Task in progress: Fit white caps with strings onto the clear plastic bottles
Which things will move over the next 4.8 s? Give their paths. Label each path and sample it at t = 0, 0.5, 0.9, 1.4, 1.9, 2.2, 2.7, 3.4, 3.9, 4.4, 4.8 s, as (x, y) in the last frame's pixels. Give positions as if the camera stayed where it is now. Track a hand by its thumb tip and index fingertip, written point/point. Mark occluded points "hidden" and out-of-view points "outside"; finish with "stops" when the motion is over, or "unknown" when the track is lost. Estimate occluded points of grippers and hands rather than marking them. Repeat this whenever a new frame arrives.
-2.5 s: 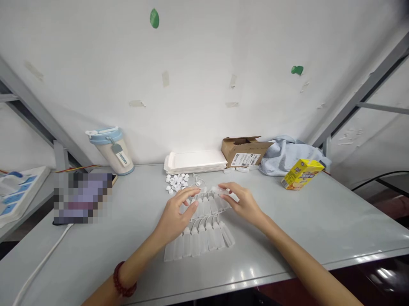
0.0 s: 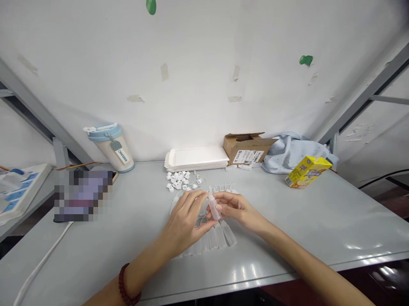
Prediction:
clear plastic bottle: (215, 210) (216, 214) (220, 220) (241, 232) (239, 232) stops
white cap with string: (211, 198) (213, 201) (217, 207) hidden hidden hidden hidden (231, 221) stops
clear plastic bottle: (244, 167) (244, 167) (244, 167) (244, 167) (244, 167) (244, 167) (244, 167) (247, 169) (246, 169) (242, 174) (248, 175)
white cap with string: hidden hidden hidden hidden hidden hidden hidden hidden hidden (181, 180) (192, 188)
left hand: (213, 218)/(213, 196) (217, 222)/(216, 200) (222, 229)/(221, 207) (245, 242)/(242, 226) (241, 243)/(236, 228) (240, 243)/(235, 229) (236, 233)/(230, 217) (197, 180)/(202, 181) (199, 180)/(202, 182) (187, 177)/(190, 176) (197, 187)/(196, 182)
right hand: (217, 207)/(208, 199) (215, 217)/(206, 211) (218, 218)/(210, 218) (237, 229)/(248, 234) (236, 230)/(245, 234) (236, 230)/(245, 234) (237, 226)/(246, 231) (246, 175)/(243, 166) (245, 175)/(244, 165) (243, 176)/(238, 172) (246, 176)/(242, 175)

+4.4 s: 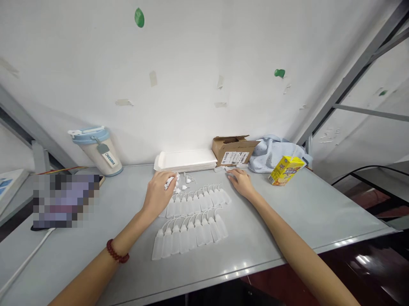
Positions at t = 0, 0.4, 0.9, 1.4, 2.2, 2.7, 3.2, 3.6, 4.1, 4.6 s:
clear plastic bottle: (230, 174) (235, 175) (207, 191) (203, 199) (203, 203) (204, 204) (204, 203) (204, 200) (203, 202) (203, 199)
white cap with string: (170, 181) (181, 188) (193, 194) (196, 198) (198, 200) (200, 201) (199, 200) (199, 197) (199, 200) (200, 194)
left hand: (175, 178)/(179, 177) (185, 187)/(184, 183) (192, 194)/(192, 194) (196, 197)/(197, 195) (200, 198)/(201, 198) (201, 200)/(207, 201) (202, 201)/(207, 205) (201, 200)/(201, 202) (200, 201)/(202, 203) (198, 205)/(203, 196)
right hand: (230, 176)/(226, 173) (233, 176)/(230, 175) (210, 193)/(213, 193) (209, 202)/(212, 199) (208, 206)/(210, 204) (208, 207)/(209, 203) (206, 205)/(198, 197) (204, 204)/(200, 196) (203, 208)/(196, 196) (204, 205)/(199, 195)

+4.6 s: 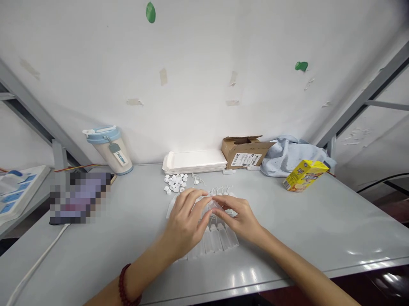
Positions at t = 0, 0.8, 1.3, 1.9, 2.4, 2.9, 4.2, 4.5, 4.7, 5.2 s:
clear plastic bottle: (213, 204) (216, 207) (226, 221) (247, 240) (244, 241) (243, 238) (240, 235) stops
white cap with string: (210, 199) (217, 204) (222, 207) hidden hidden hidden (234, 222) stops
clear plastic bottle: (229, 172) (229, 172) (229, 172) (229, 172) (229, 172) (229, 172) (231, 170) (232, 175) (240, 172) (228, 184)
white cap with string: hidden hidden hidden hidden hidden hidden hidden hidden (191, 176) (203, 195)
left hand: (207, 211)/(213, 201) (216, 214)/(217, 202) (222, 226)/(228, 210) (248, 250)/(251, 230) (244, 249)/(245, 234) (240, 246)/(241, 233) (194, 180)/(201, 182) unknown
right hand: (214, 210)/(208, 199) (212, 207)/(211, 200) (225, 212)/(219, 206) (249, 236)/(249, 236) (249, 236)/(252, 239) (246, 235)/(250, 239) (234, 178)/(226, 172) (237, 178)/(229, 173) (240, 175)/(235, 169) (230, 185)/(228, 177)

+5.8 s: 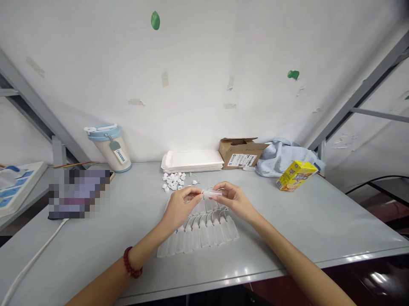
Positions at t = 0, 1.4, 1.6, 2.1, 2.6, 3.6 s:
clear plastic bottle: (213, 194) (213, 195) (215, 197) (214, 200) (215, 200) (242, 224)
white cap with string: (204, 194) (210, 192) (212, 191) (211, 190) (212, 190) (237, 210)
left hand: (203, 195)/(204, 194) (207, 205)/(215, 189) (207, 204)/(216, 190) (209, 207)/(215, 193) (213, 207)/(215, 194) (241, 233)/(247, 215)
right hand: (214, 197)/(214, 192) (214, 200)/(210, 191) (216, 197)/(211, 190) (218, 197)/(210, 191) (218, 196)/(211, 191) (246, 222)/(246, 221)

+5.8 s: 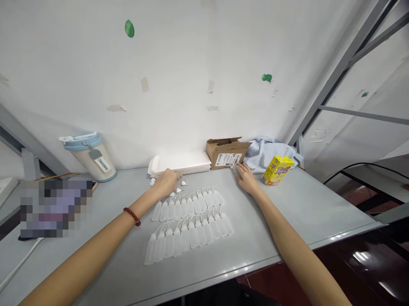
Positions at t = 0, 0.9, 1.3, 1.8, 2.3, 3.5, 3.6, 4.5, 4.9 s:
clear plastic bottle: (237, 167) (235, 170) (186, 189) (184, 192) (189, 189) (194, 186) (194, 186) (191, 187) (192, 190)
white cap with string: hidden (165, 185) (171, 189) (182, 195) (185, 189) (184, 183) (184, 183) (186, 178) (191, 182)
right hand: (238, 175)/(233, 165) (235, 172)/(231, 169) (199, 191)/(191, 186) (198, 197)/(190, 190) (199, 193)/(191, 186) (201, 188)/(196, 181) (200, 188)/(196, 182) (197, 190)/(195, 184) (197, 191)/(193, 185)

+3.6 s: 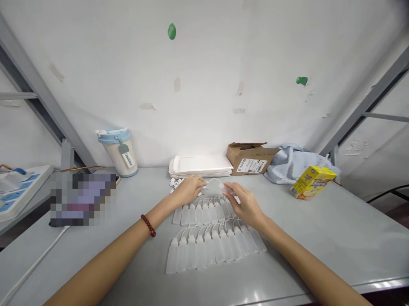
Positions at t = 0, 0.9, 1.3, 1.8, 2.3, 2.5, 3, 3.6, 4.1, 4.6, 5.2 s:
clear plastic bottle: (227, 190) (223, 190) (225, 192) (228, 192) (230, 195) (230, 195) (231, 191) (232, 192) (232, 191) (231, 197) (234, 188)
white cap with string: (204, 186) (212, 181) (217, 185) (220, 188) (219, 195) (219, 197) (222, 192) (222, 194) (223, 192) (224, 200) (223, 196)
left hand: (203, 187)/(209, 188) (217, 181)/(220, 181) (221, 186)/(221, 186) (223, 191)/(221, 192) (223, 197)/(220, 201) (223, 200)/(219, 201) (225, 193)/(222, 197) (225, 197)/(222, 200) (228, 192)/(224, 201) (228, 202)/(221, 213) (226, 189)/(229, 202)
right hand: (226, 193)/(222, 186) (224, 195)/(220, 188) (223, 196)/(219, 189) (227, 194)/(222, 187) (225, 195)/(224, 193) (225, 194)/(225, 193) (227, 190)/(227, 190) (227, 190)/(227, 190) (229, 189)/(227, 189) (228, 187)/(230, 195) (237, 187)/(231, 184)

